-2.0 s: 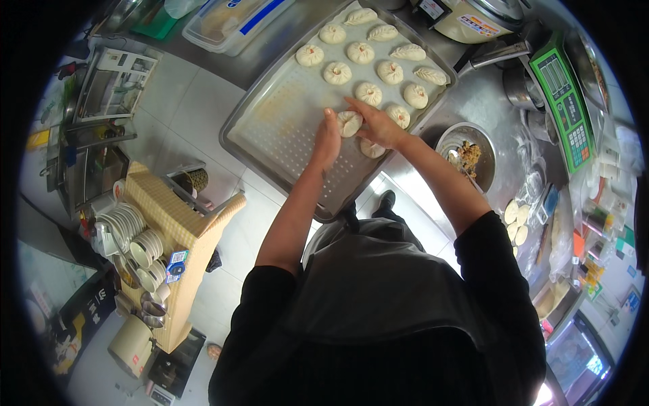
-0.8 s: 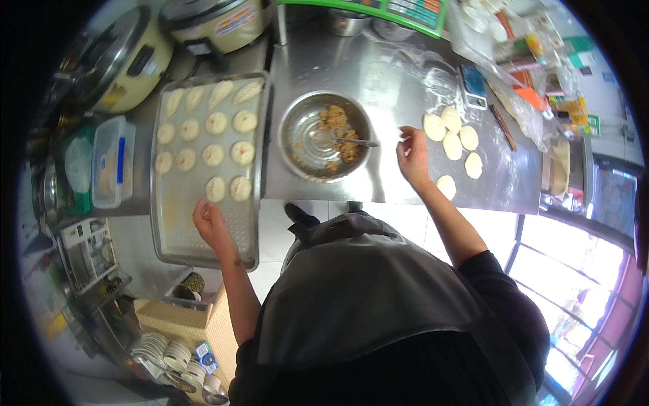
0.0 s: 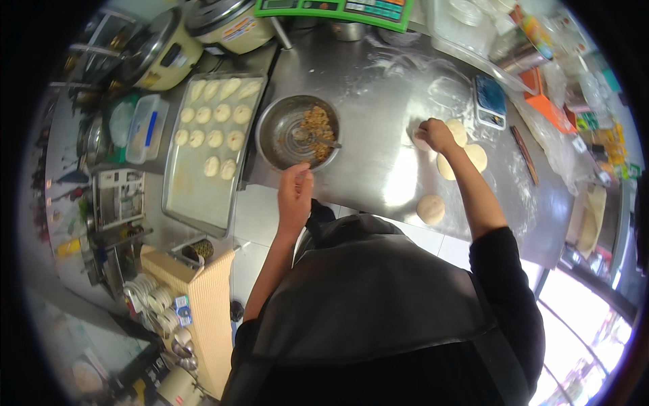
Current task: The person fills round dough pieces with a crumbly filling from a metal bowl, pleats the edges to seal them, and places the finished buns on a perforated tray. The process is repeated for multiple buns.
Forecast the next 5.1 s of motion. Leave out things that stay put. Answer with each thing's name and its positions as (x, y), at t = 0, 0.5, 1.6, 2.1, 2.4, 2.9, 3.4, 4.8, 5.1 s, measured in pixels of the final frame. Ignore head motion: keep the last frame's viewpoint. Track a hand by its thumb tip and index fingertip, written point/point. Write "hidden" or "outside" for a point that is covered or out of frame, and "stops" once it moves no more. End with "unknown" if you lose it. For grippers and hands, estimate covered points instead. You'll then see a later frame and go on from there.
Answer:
round dough wrapper: (422, 139) (313, 187) (301, 188) (295, 180) (290, 177) (305, 189) (315, 185) (300, 183) (297, 182)
metal spoon: (320, 141) (316, 132) (333, 134) (332, 142) (327, 148) (345, 140) (341, 157) stops
metal bowl of filling: (298, 134) (298, 134) (304, 133) (311, 129) (314, 130) (315, 131) (317, 133) (317, 133) (311, 134)
left hand: (310, 176)/(307, 167) (308, 168)/(325, 167) (289, 176)/(302, 170) (283, 169)/(296, 165) (278, 165)/(287, 163) (294, 176)/(306, 174) (299, 169)/(313, 164) (284, 174)/(299, 169) (281, 173)/(296, 167)
right hand: (416, 136)/(420, 131) (328, 139)/(331, 127) (360, 136)/(355, 135) (345, 146)/(342, 143) (340, 152)/(337, 148) (361, 133)/(357, 132) (355, 154)/(350, 154) (344, 150)/(339, 146) (363, 154)/(351, 150)

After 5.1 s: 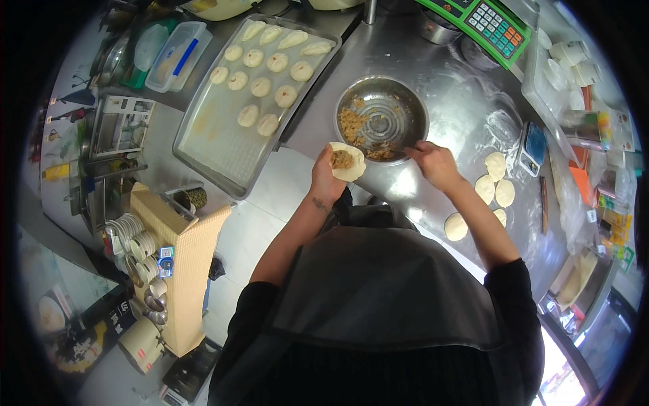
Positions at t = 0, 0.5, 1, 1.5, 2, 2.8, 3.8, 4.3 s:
round dough wrapper: (346, 161) (348, 164) (342, 161) (354, 141) (344, 166) (357, 173) stops
metal spoon: (396, 151) (388, 157) (390, 157) (364, 146) (396, 143) (380, 165) (380, 162) (374, 169)
left hand: (326, 145)/(342, 144) (330, 146)/(346, 145) (324, 145)/(341, 144) (333, 125)/(354, 123) (327, 148)/(340, 148) (340, 152)/(352, 149) stops
right hand: (418, 156)/(407, 148) (401, 161)/(399, 158) (409, 160)/(404, 161) (397, 178)/(386, 158) (411, 152)/(408, 145) (401, 174)/(397, 168) (400, 168)/(401, 170) (393, 190)/(388, 175)

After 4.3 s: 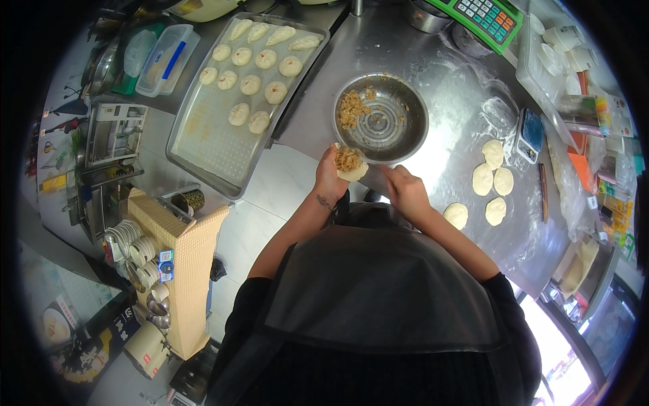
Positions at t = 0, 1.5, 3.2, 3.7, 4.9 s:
round dough wrapper: (351, 163) (338, 164) (341, 163) (341, 162) (334, 167)
metal spoon: (368, 161) (392, 105) (369, 155) (353, 160) (352, 165)
left hand: (330, 145)/(347, 142) (318, 146)/(337, 147) (323, 144)/(337, 143) (321, 144)/(339, 143) (313, 152)/(333, 149)
right hand: (389, 182)/(383, 168) (407, 127)/(400, 116) (388, 165)/(385, 158) (382, 185)/(373, 174) (381, 188)/(371, 173)

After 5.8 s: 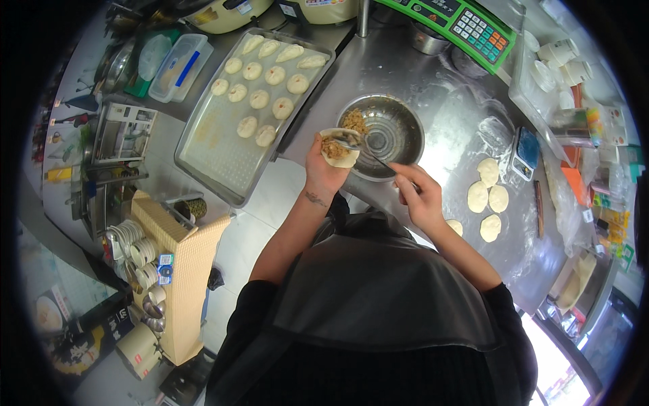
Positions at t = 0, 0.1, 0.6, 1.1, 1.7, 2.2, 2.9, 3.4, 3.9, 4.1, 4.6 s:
round dough wrapper: (340, 148) (347, 148) (332, 147) (339, 155) (355, 153) (355, 160) (346, 172) (343, 178) (340, 175) (338, 177) (341, 171)
metal spoon: (365, 150) (361, 145) (392, 148) (374, 139) (367, 133) (367, 133) (367, 133) (367, 133) (367, 133) hidden hidden
left hand: (317, 134)/(341, 126) (321, 131)/(346, 124) (307, 133)/(334, 127) (316, 136)/(338, 134) (344, 130)/(358, 132) (352, 142)/(361, 142) (350, 159)/(357, 156) (353, 166)/(359, 166) (343, 158)/(352, 163) stops
right hand: (398, 179)/(391, 166) (394, 170)/(385, 163) (411, 164)/(409, 158) (381, 154)/(380, 149) (375, 145)/(374, 148) (372, 150)/(370, 148) (363, 157)/(362, 154) stops

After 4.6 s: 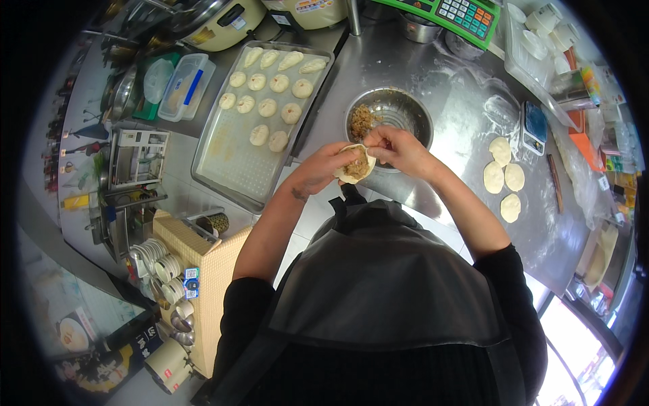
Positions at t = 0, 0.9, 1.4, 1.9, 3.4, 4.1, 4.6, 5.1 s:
round dough wrapper: (355, 164) (355, 152) (357, 151) (363, 152) (362, 156) (364, 159) (363, 166) (363, 158)
left hand: (359, 152)/(367, 157) (349, 140)/(361, 140) (359, 142)/(365, 141) (361, 146)/(371, 141) (359, 149)/(369, 144) (359, 144)/(371, 144) (365, 156)/(374, 154) (356, 146)/(364, 146)

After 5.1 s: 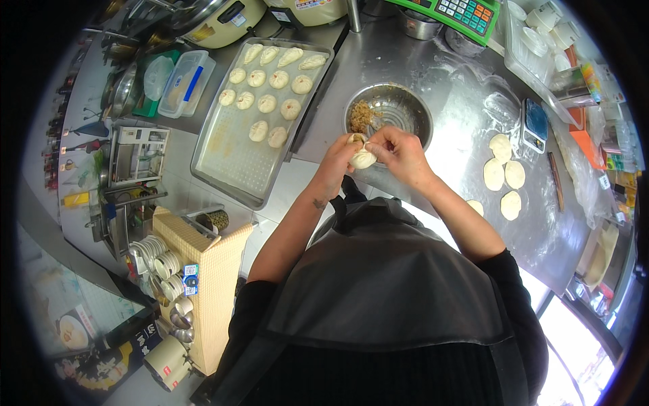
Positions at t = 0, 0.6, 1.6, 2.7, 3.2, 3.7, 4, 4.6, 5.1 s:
round dough wrapper: (362, 153) (361, 151) (355, 146) (350, 148) (345, 145) (347, 156) (342, 153) (346, 151) (345, 149)
left hand: (355, 141)/(363, 141) (358, 135)/(367, 133) (328, 121)/(360, 130) (319, 113)/(358, 132) (315, 110)/(356, 129) (324, 112)/(364, 141) (306, 120)/(353, 133) (304, 121)/(358, 129) (305, 120)/(356, 125)
right hand: (371, 148)/(375, 145) (371, 148)/(374, 140) (366, 143)/(366, 136) (359, 144)/(357, 136) (357, 142)/(356, 137) (358, 154)/(355, 146) (357, 151)/(357, 143) (358, 157)/(354, 142) (356, 157)/(353, 140)

